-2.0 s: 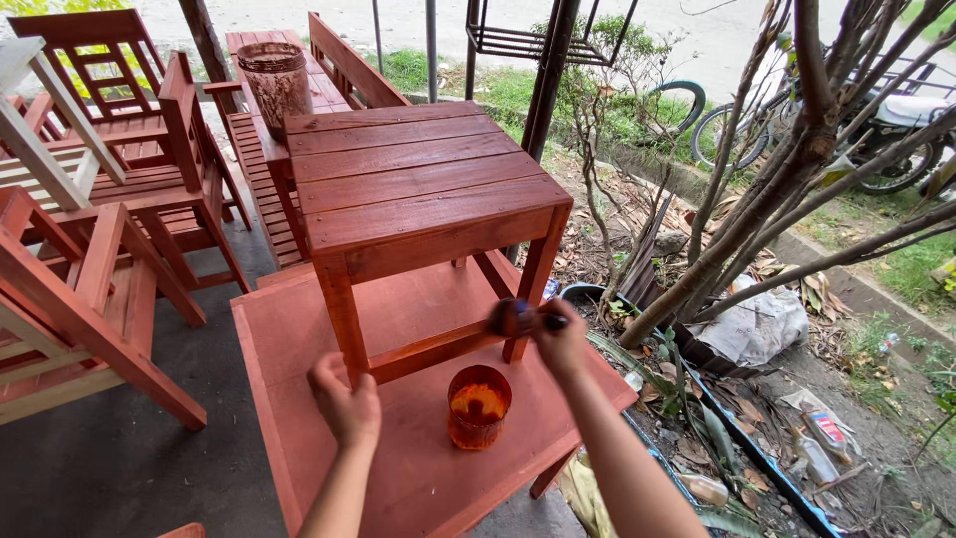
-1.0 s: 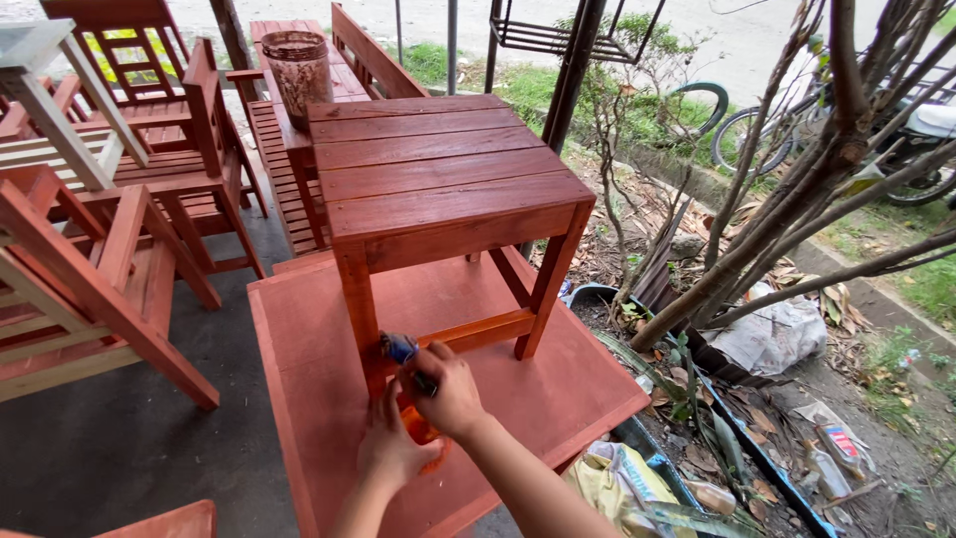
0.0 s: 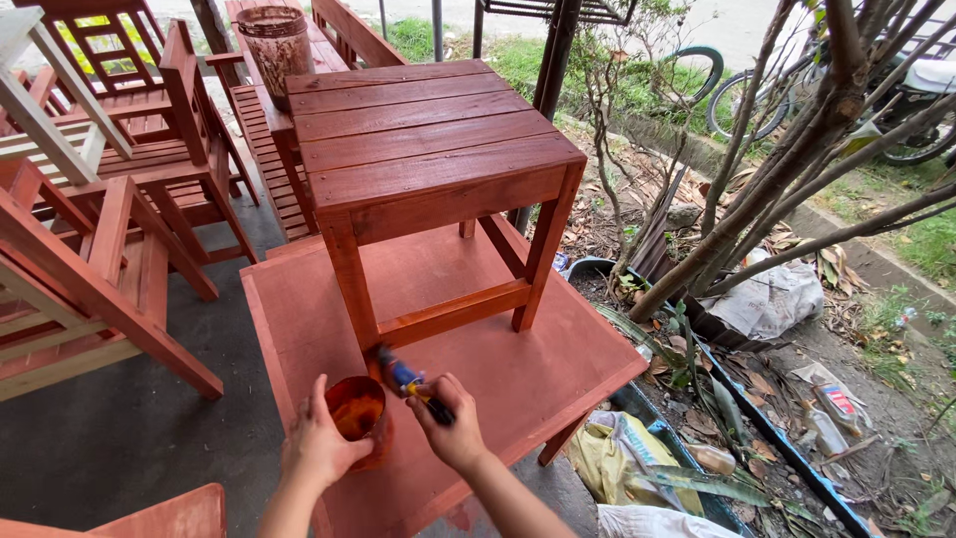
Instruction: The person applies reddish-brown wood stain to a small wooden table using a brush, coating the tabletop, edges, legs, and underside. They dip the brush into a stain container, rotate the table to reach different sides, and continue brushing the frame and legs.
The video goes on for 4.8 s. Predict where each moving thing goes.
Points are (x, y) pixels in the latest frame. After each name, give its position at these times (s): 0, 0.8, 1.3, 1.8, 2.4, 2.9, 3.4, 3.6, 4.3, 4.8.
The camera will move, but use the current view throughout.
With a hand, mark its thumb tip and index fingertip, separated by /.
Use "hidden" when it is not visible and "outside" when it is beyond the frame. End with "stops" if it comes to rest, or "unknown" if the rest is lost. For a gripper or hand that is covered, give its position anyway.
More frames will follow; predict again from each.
paintbrush with blue and yellow handle: (405, 381) (489, 332) (508, 317) (398, 304) (419, 307) (391, 260) (390, 273) (379, 259) (378, 268) (374, 306)
left hand: (370, 447)/(317, 376) (379, 453)/(321, 373) (359, 416)/(299, 367) (328, 373)/(288, 345) (313, 340)/(274, 323) (302, 337)/(255, 320) (293, 346)/(244, 333) (280, 344)/(231, 332) (269, 342)/(221, 329) (285, 336)/(240, 326)
right hand: (411, 399)/(421, 396) (485, 350)/(485, 353) (522, 319)/(523, 320) (409, 298)/(413, 303) (451, 290)/(446, 291) (435, 259)/(425, 262) (428, 258)/(422, 264) (423, 254)/(415, 257) (419, 257)/(412, 261) (382, 310)/(396, 315)

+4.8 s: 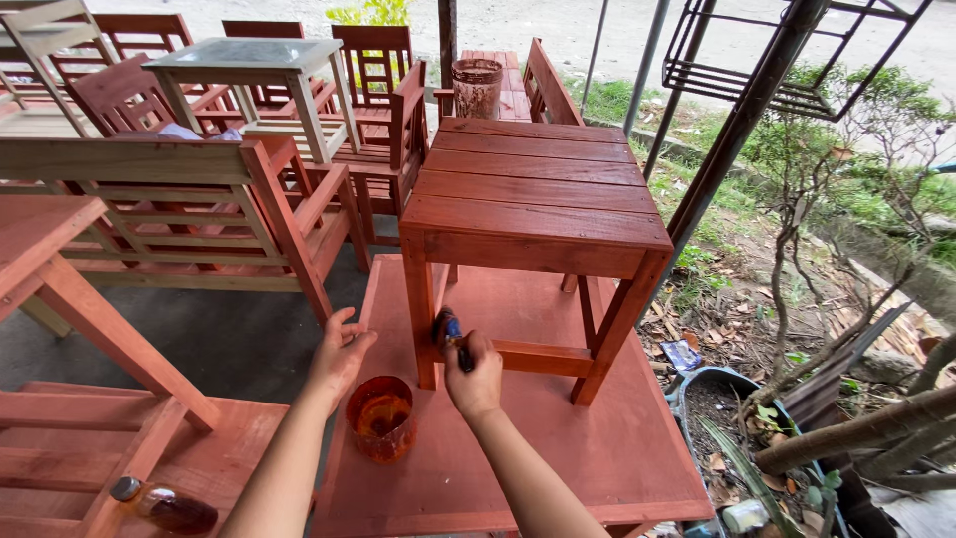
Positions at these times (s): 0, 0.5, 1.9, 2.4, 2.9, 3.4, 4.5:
paintbrush with blue and yellow handle: (451, 335) (450, 350) (507, 324) (588, 348) (621, 303) (621, 302) (607, 359)
left hand: (374, 331)/(350, 309) (359, 329)/(336, 307) (415, 293)/(397, 264) (432, 295)/(415, 276) (430, 288)/(420, 274) stops
right hand: (457, 342)/(467, 351) (450, 363)/(458, 371) (511, 308)/(526, 317) (584, 339)/(593, 334) (583, 325)/(588, 321) (588, 325)/(594, 321) (599, 357)/(604, 347)

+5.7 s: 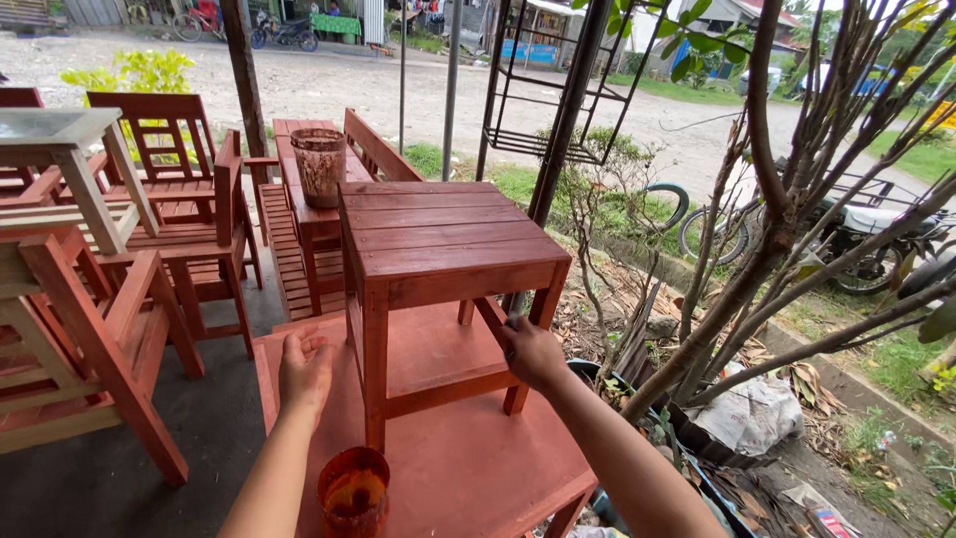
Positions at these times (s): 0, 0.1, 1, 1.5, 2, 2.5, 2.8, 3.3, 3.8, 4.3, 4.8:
paintbrush with blue and yellow handle: (514, 321) (515, 308) (505, 356) (520, 316) (585, 264) (496, 257) (513, 273) (553, 256) (558, 234) (454, 289) (558, 271)
left hand: (329, 341)/(315, 325) (327, 339)/(314, 325) (343, 251)/(377, 252) (323, 270)/(344, 272) (393, 274)/(409, 262) (333, 253)/(372, 246) (355, 248)/(369, 238) (381, 275)/(380, 266) (398, 293)/(391, 286) (320, 326)/(308, 330) (313, 308)/(304, 313)
right hand: (504, 339)/(503, 336) (500, 341)/(498, 336) (517, 343)/(518, 347) (538, 309)/(537, 312) (563, 281)/(562, 270) (468, 308)/(449, 273) (487, 323)/(463, 282) (529, 304)/(504, 266) (532, 277)/(519, 244) (466, 305)/(464, 298) (573, 284)/(574, 280)

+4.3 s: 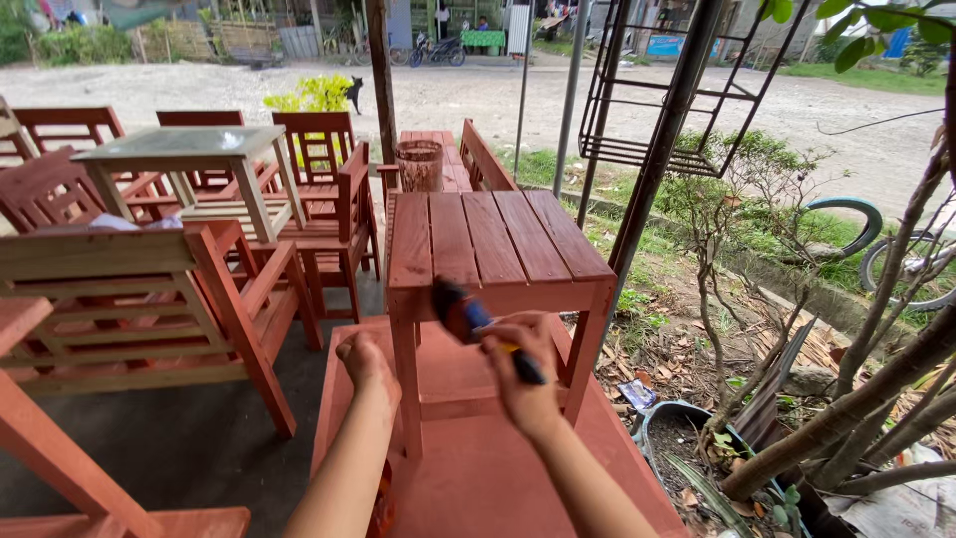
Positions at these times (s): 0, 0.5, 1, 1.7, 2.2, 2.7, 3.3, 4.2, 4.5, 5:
paintbrush with blue and yellow handle: (475, 320) (620, 311) (457, 343) (662, 328) (455, 341) (603, 335) (562, 320) (392, 459) (415, 459) (410, 388)
round plastic stain container: (382, 496) (382, 496) (382, 496) (382, 496) (382, 496) (382, 496) (382, 496) (368, 483) (395, 466) (367, 396)
left hand: (372, 333)/(364, 335) (368, 315)/(365, 318) (339, 332)/(337, 339) (354, 334)/(353, 337) (353, 331)/(352, 333) (359, 339)/(358, 341) (365, 345)/(364, 345) (382, 530)/(363, 452) (411, 515)/(397, 447) (404, 427)/(358, 375)
right hand: (486, 340)/(485, 332) (636, 329)/(640, 323) (448, 376)/(456, 361) (654, 345)/(665, 347) (473, 373)/(477, 375) (594, 360)/(600, 356) (580, 343)/(582, 341) (404, 442)/(406, 445) (422, 446)/(423, 448) (425, 380)/(438, 383)

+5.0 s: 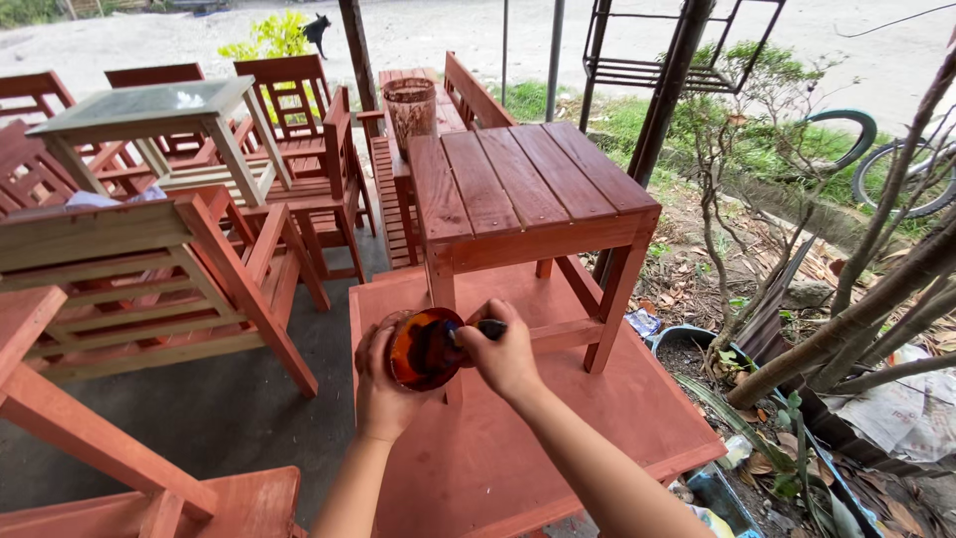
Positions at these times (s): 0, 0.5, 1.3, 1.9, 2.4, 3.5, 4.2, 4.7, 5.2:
paintbrush with blue and yellow handle: (448, 338) (439, 320) (435, 305) (440, 360) (447, 390) (651, 243) (443, 296) (702, 258) (448, 312)
round plastic stain container: (420, 350) (405, 335) (415, 313) (413, 383) (414, 414) (421, 419) stops
left hand: (441, 376)/(392, 330) (426, 347)/(382, 317) (442, 338)/(390, 295) (439, 405)/(399, 365) (441, 438)/(404, 392) (434, 311)/(403, 271) (399, 320)/(363, 284) (425, 314)/(389, 276) (407, 325)/(371, 289)
right hand: (462, 328)/(475, 330) (445, 305)/(460, 302) (445, 315)/(452, 314) (460, 354)/(461, 352) (471, 396)/(471, 391) (677, 260)/(685, 260) (460, 331)/(461, 328) (701, 276)/(710, 281) (462, 346)/(469, 344)

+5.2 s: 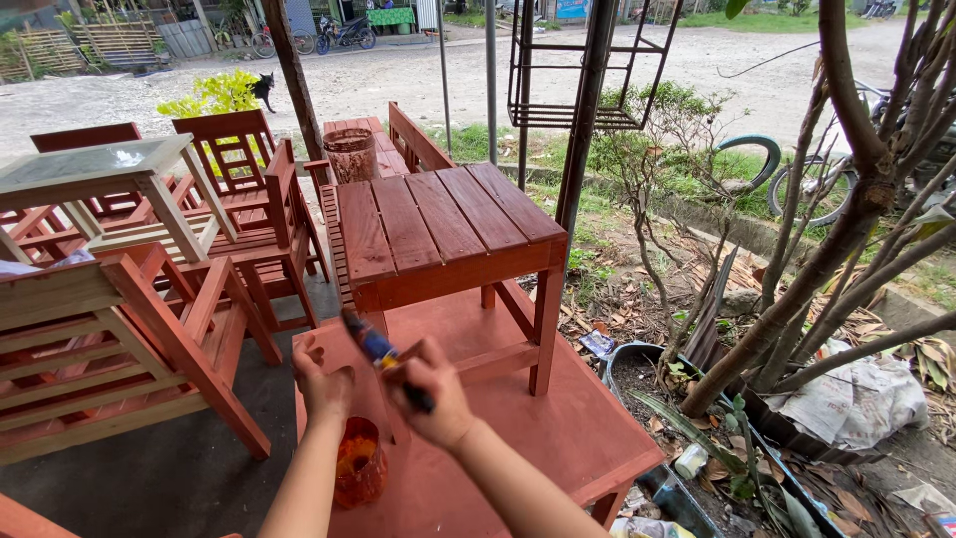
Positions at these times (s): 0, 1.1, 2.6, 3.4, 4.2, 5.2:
paintbrush with blue and yellow handle: (376, 348) (588, 277) (599, 262) (545, 350) (547, 320) (548, 343)
left hand: (348, 367)/(309, 335) (365, 359)/(323, 326) (379, 347)/(372, 352) (382, 360)/(370, 359) (380, 371)/(357, 365) (367, 371)/(348, 366)
right hand: (392, 381)/(398, 377) (605, 286)/(609, 287) (629, 275)/(637, 277) (540, 375)/(545, 377) (540, 348)/(544, 340) (544, 367)/(550, 364)

